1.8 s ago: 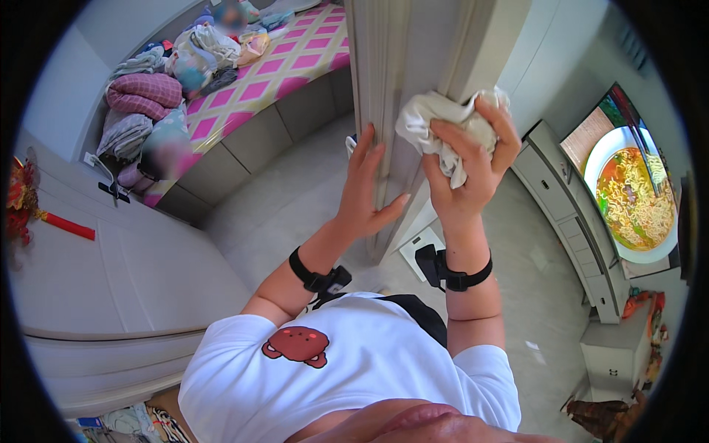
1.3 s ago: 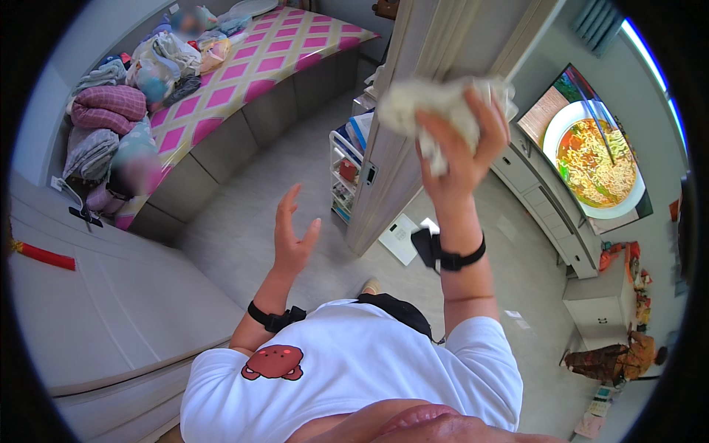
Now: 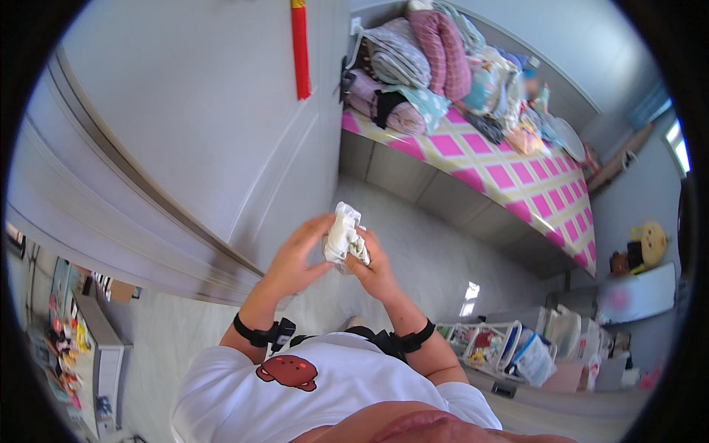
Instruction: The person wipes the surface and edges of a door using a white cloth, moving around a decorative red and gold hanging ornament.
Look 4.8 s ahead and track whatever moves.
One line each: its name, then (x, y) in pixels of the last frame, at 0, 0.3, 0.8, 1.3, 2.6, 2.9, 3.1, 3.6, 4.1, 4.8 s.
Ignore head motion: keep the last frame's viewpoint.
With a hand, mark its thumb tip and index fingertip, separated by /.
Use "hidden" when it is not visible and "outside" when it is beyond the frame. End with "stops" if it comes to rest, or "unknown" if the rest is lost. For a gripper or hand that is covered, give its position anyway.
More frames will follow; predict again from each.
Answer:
white cloth: (345, 235) (295, 184) (230, 113) (192, 99) (248, 107) (238, 199) (219, 189) (204, 60) (226, 122) (247, 135)
left hand: (332, 260)/(333, 220) (219, 210)/(196, 188) (200, 205)/(185, 189) (194, 220)/(173, 209) (212, 242)/(162, 219) (204, 234)/(165, 205) (214, 229)/(182, 200) (229, 228)/(195, 210) (232, 229)/(210, 217) (216, 227)/(208, 208)
right hand: (346, 257)/(349, 229) (301, 205)/(301, 175) (242, 135)/(229, 108) (208, 127)/(188, 101) (243, 148)/(245, 109) (242, 224)/(239, 190) (223, 214)/(213, 183) (208, 96)/(208, 54) (223, 152)/(217, 125) (239, 164)/(242, 134)

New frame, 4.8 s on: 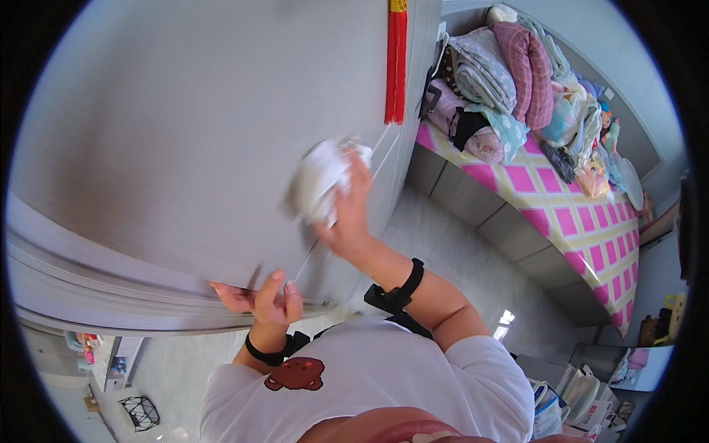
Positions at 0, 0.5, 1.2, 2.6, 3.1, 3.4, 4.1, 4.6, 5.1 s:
white cloth: (325, 179) (359, 125) (322, 181) (318, 201) (310, 175) (344, 98) (319, 86) (335, 117) (333, 185)
left hand: (281, 284)/(274, 270) (269, 275)/(253, 266) (247, 281)/(236, 269) (281, 287)/(229, 272) (284, 279)/(231, 274) (277, 279)/(232, 274) (274, 280)/(236, 276) (264, 274)/(231, 274) (254, 274)/(230, 273)
right hand: (312, 210)/(320, 181) (334, 161)/(353, 124) (330, 206)/(320, 204) (324, 229)/(326, 227) (311, 216)/(318, 209) (329, 133)/(333, 133) (314, 112)/(319, 112) (325, 145)/(331, 144) (334, 218)/(329, 213)

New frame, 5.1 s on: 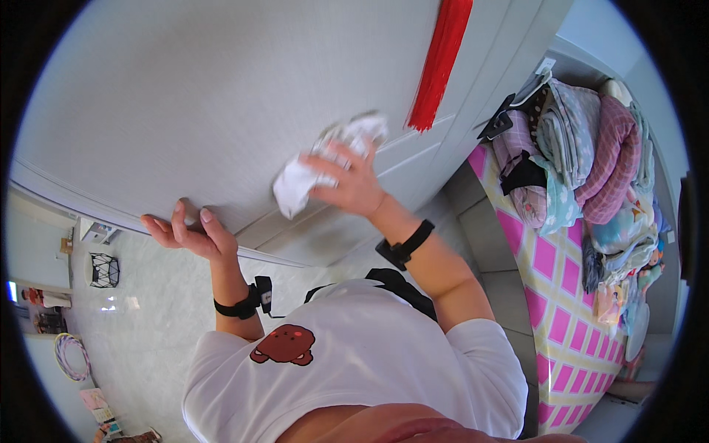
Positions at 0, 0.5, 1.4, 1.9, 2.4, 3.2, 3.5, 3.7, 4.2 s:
white cloth: (327, 161) (288, 184) (415, 143) (448, 117) (496, 0) (503, 19) (467, 89) (493, 25) (458, 126)
left hand: (201, 210)/(178, 200) (199, 207)/(173, 198) (252, 198)/(215, 191) (391, 177)/(393, 150) (385, 168)/(391, 143) (384, 164)/(394, 140) (385, 163)/(394, 140) (388, 164)/(397, 140) (440, 181)/(427, 148)
right hand: (311, 193)/(306, 186) (276, 221)/(265, 206) (408, 163)/(411, 147) (436, 136)/(450, 115) (487, 22)/outside (485, 35)/(493, 17) (455, 109)/(459, 93) (473, 44)/(485, 25) (461, 145)/(463, 129)

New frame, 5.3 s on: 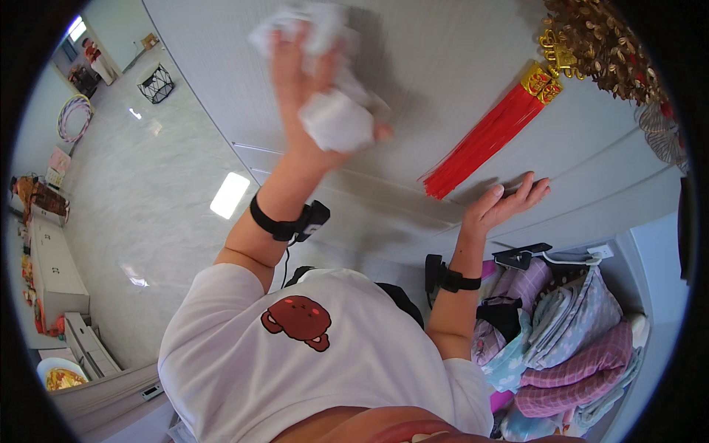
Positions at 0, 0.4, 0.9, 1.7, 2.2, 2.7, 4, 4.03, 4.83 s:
white cloth: (321, 78) (234, 68) (335, 97) (236, 17) (228, 0) (270, 19) (497, 106) (499, 111) (385, 94)
red and gold ornament with tassel: (485, 138) (485, 138) (485, 138) (485, 138) (485, 138) (485, 138) (538, 169) (536, 173) (532, 159)
left hand: (385, 101)/(328, 38) (267, 64)/(211, 43) (349, 128)/(340, 85) (269, 16)/outside outside (299, 25)/outside (493, 125)/(522, 84) (487, 134)/(517, 95) (409, 93)/(411, 41)
right hand: (500, 185)/(532, 171) (499, 185)/(529, 172) (498, 185)/(527, 174) (497, 184)/(529, 175) (495, 184)/(527, 173) (497, 184)/(527, 172) (554, 146)/(583, 122) (550, 145)/(581, 120) (512, 174)/(516, 161)

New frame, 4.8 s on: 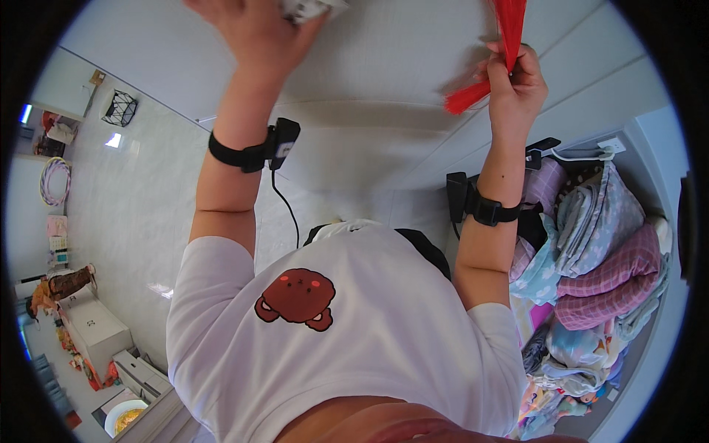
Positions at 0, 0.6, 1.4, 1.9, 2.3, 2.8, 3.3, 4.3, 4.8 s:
white cloth: (310, 9) (211, 45) (291, 87) (296, 53) (206, 44) (279, 38) (284, 41) (244, 64) (174, 103)
red and gold ornament with tassel: (507, 39) (505, 41) (503, 22) (493, 22) (475, 28) (467, 31) (458, 37) (465, 33) (442, 27)
left hand: (339, 1)/outside (274, 59)/(244, 34) (287, 102)/(293, 87) (301, 76)/(295, 53) (241, 55)/(199, 40) (302, 58)/(281, 33) (309, 58)/(281, 30) (270, 75)/(238, 57) (187, 95)/(154, 110)
right hand: (491, 60)/(491, 44) (488, 60)/(489, 46) (484, 64)/(479, 46) (475, 72)/(471, 50) (472, 72)/(472, 58) (465, 68)/(465, 63) (462, 71)/(464, 66) (454, 77)/(460, 65) (519, 81)/(548, 72)

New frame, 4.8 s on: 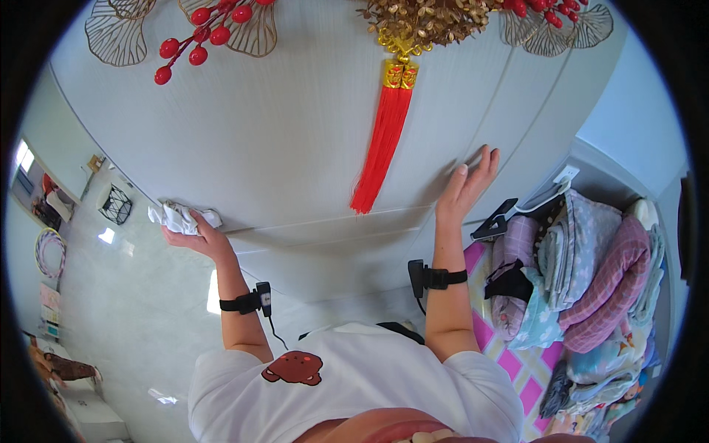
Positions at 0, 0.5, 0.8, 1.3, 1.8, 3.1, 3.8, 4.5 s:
white cloth: (184, 218) (202, 179) (235, 140) (200, 131) (192, 154) (287, 215) (364, 234) (319, 248)
left hand: (195, 213)/(166, 221) (230, 184)/(191, 174) (255, 154)/(215, 134) (224, 151)/(180, 131) (203, 158)/(167, 148) (272, 226)/(287, 217) (346, 244)/(368, 238) (307, 261)/(327, 254)

